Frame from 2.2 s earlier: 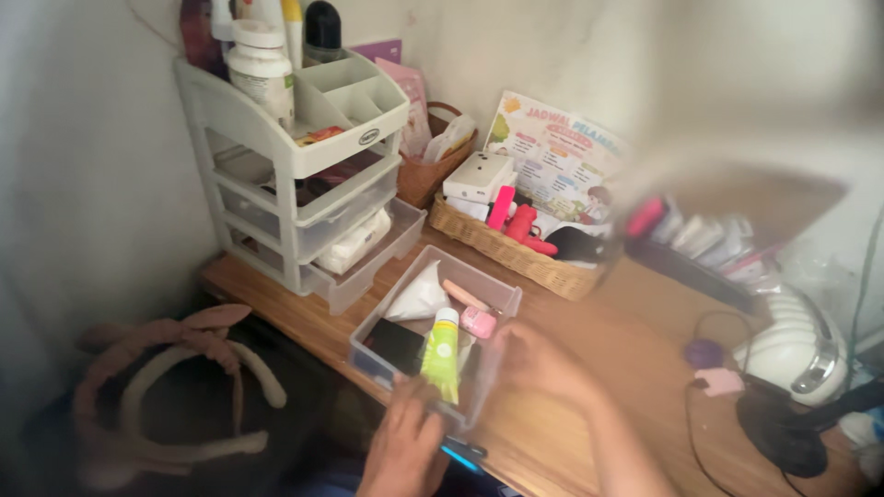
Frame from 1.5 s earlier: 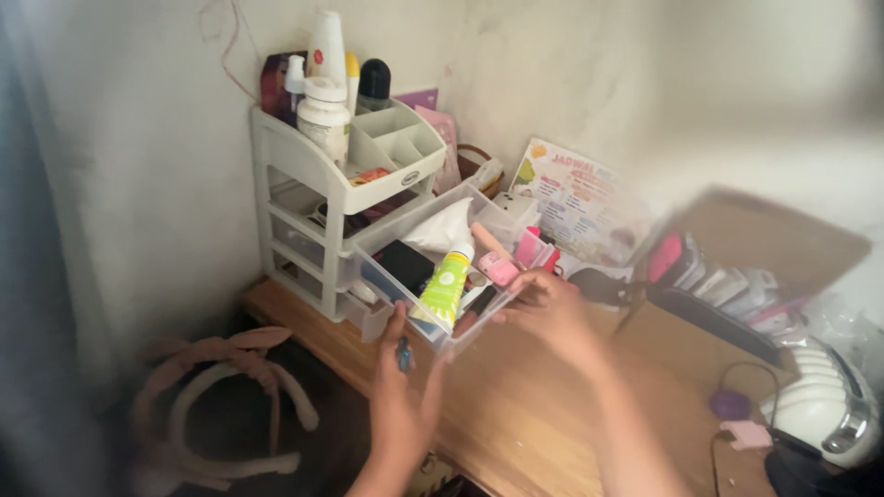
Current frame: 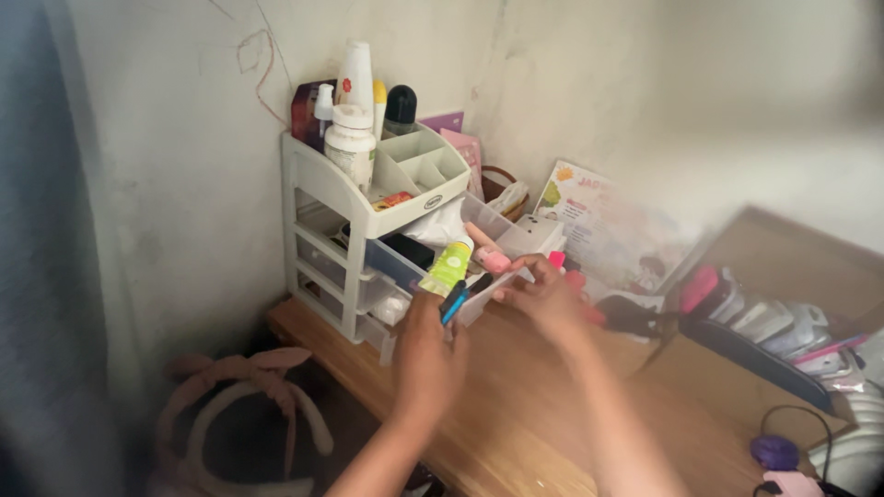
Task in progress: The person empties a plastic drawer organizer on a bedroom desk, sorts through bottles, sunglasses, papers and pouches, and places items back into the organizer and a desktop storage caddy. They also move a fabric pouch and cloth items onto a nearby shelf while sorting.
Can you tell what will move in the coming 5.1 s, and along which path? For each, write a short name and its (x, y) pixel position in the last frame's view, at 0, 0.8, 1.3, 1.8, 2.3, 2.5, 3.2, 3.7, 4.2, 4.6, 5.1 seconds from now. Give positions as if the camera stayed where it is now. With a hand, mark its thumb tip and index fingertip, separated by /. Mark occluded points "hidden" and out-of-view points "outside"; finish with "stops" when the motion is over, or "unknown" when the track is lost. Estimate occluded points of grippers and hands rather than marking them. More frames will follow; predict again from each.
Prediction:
clear plastic drawer of cosmetics: (439, 260) (403, 239) (392, 234) stops
blue pen: (453, 304) (335, 233) (356, 233) (350, 230) (445, 272) hidden hidden hidden hidden hidden hidden
red toy hair dryer: (577, 290) (577, 290) (577, 290) (577, 290) (577, 290) (577, 290) (577, 290) (547, 290) (544, 315) (499, 321) (485, 361)
pink and white toy: (555, 262) (555, 262) (555, 262) (555, 262) (555, 262) (555, 262) (555, 262) (559, 266) (574, 288) (548, 299) (541, 357)
left hand: (458, 323)/(446, 293) (384, 263)/(333, 245) (392, 266)/(348, 253) (383, 259)/(344, 253) (436, 288)/(420, 287) (410, 301)/(401, 299) (419, 316)/(410, 321) (472, 354)/(464, 343) (486, 358)/(485, 320) (476, 350)/(465, 342) (471, 353)/(468, 350)
right hand: (497, 293)/(510, 266) (409, 256)/(448, 214) (408, 249)/(447, 220) (399, 248)/(440, 216) (470, 303)/(476, 285) (439, 308)/(453, 283) (571, 277)/(577, 272) (543, 275)/(556, 280) (588, 274)/(545, 268) (544, 290)/(509, 290) (527, 331)/(529, 317)

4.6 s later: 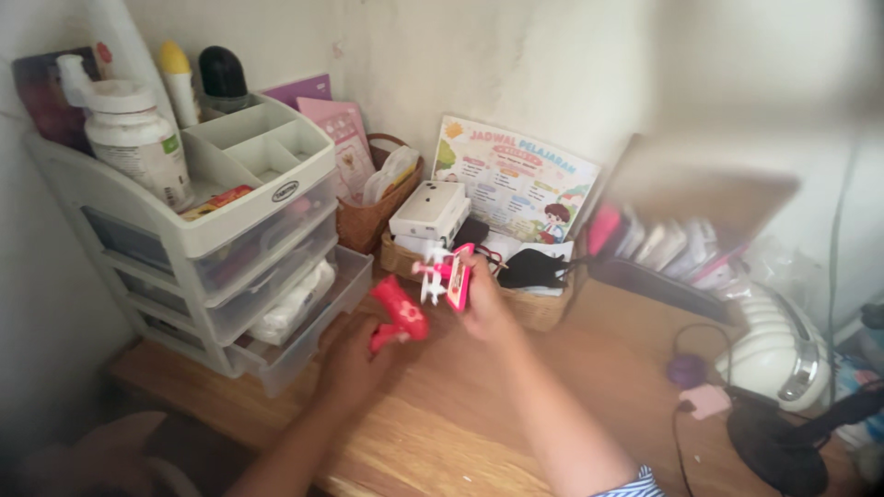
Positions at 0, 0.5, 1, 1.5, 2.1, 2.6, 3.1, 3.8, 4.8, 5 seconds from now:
clear plastic drawer of cosmetics: (238, 240) (238, 240) (238, 240) (238, 240) (238, 240) (263, 237) (287, 247) (245, 239) stops
red toy hair dryer: (401, 312) (394, 355) stops
pink and white toy: (449, 276) (449, 341) stops
thin black cosmetic pencil: hidden hidden hidden (489, 196) (321, 244) (343, 253) (361, 255) (342, 245) hidden hidden
left hand: (398, 338)/(385, 332) (393, 343)/(390, 339) (376, 318)/(365, 311) (325, 297)/(313, 254) (277, 268)/(211, 250) (292, 279)/(233, 247) (284, 306)/(217, 252) (327, 314)/(222, 248) (276, 284)/(217, 254) (333, 301)/(282, 278)
right hand: (458, 258)/(424, 265) (451, 303)/(451, 287) (498, 263)/(495, 260) (533, 214)/(527, 211) (315, 241)/(300, 242) (326, 235)/(326, 242) (352, 242)/(358, 252) (375, 203)/(375, 181) (438, 210)/(481, 212) (440, 208)/(473, 213)

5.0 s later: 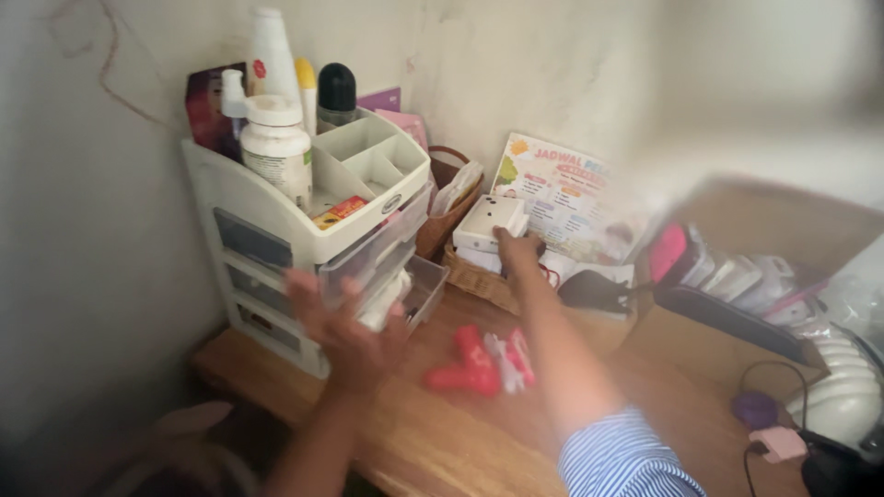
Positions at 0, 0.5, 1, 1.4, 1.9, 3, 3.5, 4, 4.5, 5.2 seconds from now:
clear plastic drawer of cosmetics: (352, 243) (352, 243) (352, 243) (352, 243) (352, 243) (352, 243) (352, 243) (371, 246) (408, 275) (411, 275)
white phone box: (492, 224) (568, 222) (700, 425) (700, 414) stops
black fabric pouch: (594, 291) (594, 291) (594, 291) (594, 291) (594, 261) (607, 303) stops
white card with black hair clip: hidden hidden hidden hidden (572, 297) hidden hidden (538, 203) (425, 229) (405, 248)
left hand: (402, 308)/(361, 283) (489, 400)/(499, 370) (475, 401)/(480, 361) (471, 401)/(474, 359) (478, 399)/(481, 355) (494, 392)/(488, 345) (402, 283)/(378, 250) (428, 297)/(392, 254) (505, 356)/(468, 292) (513, 366)/(475, 293)
right hand: (493, 223)/(523, 230) (602, 246)/(582, 233) (698, 407)/(655, 383) (612, 327)/(606, 312) (600, 279)/(598, 270) (562, 270)/(576, 276) (617, 237)/(622, 235) (585, 202)/(583, 192) (474, 204)/(463, 202) (466, 236)/(459, 214)

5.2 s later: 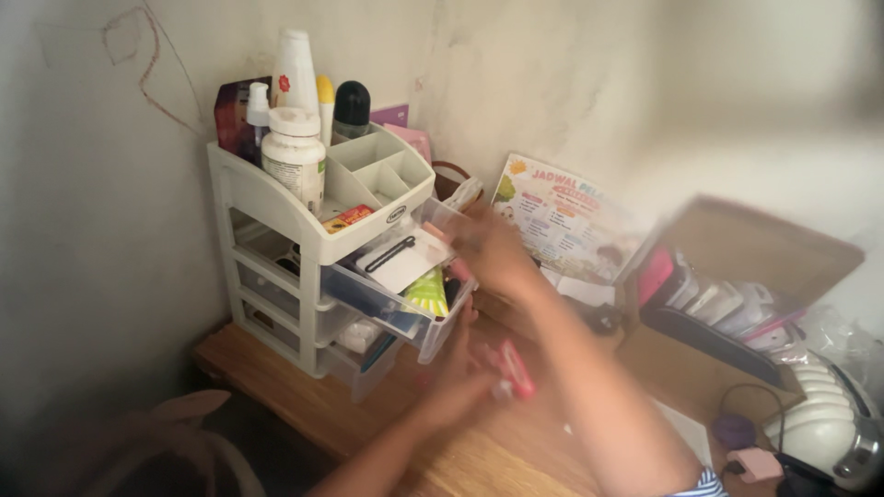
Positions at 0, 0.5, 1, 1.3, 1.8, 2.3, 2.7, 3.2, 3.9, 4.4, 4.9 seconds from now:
clear plastic drawer of cosmetics: (403, 280) (359, 255) (343, 251) stops
folded white paper: (478, 270) (478, 270) (478, 270) (478, 270) (478, 270) (482, 266) (491, 259) (468, 362) outside outside hidden
left hand: (500, 377)/(467, 304) (410, 296)/(388, 261) (335, 264)/(370, 253) (323, 268)/(363, 256) (406, 310)/(402, 294) (480, 388)/(480, 368) (447, 353)/(431, 318) (358, 294)/(335, 266) outside/(298, 474) outside/(280, 434) outside/(262, 426)
right hand: (460, 248)/(455, 226) (417, 264)/(417, 232) (400, 281)/(392, 232) (448, 274)/(445, 248) (525, 281)/(533, 277) (484, 275)/(486, 262) (500, 257)/(496, 238) (470, 337)/(466, 307) (458, 490)/outside outside outside

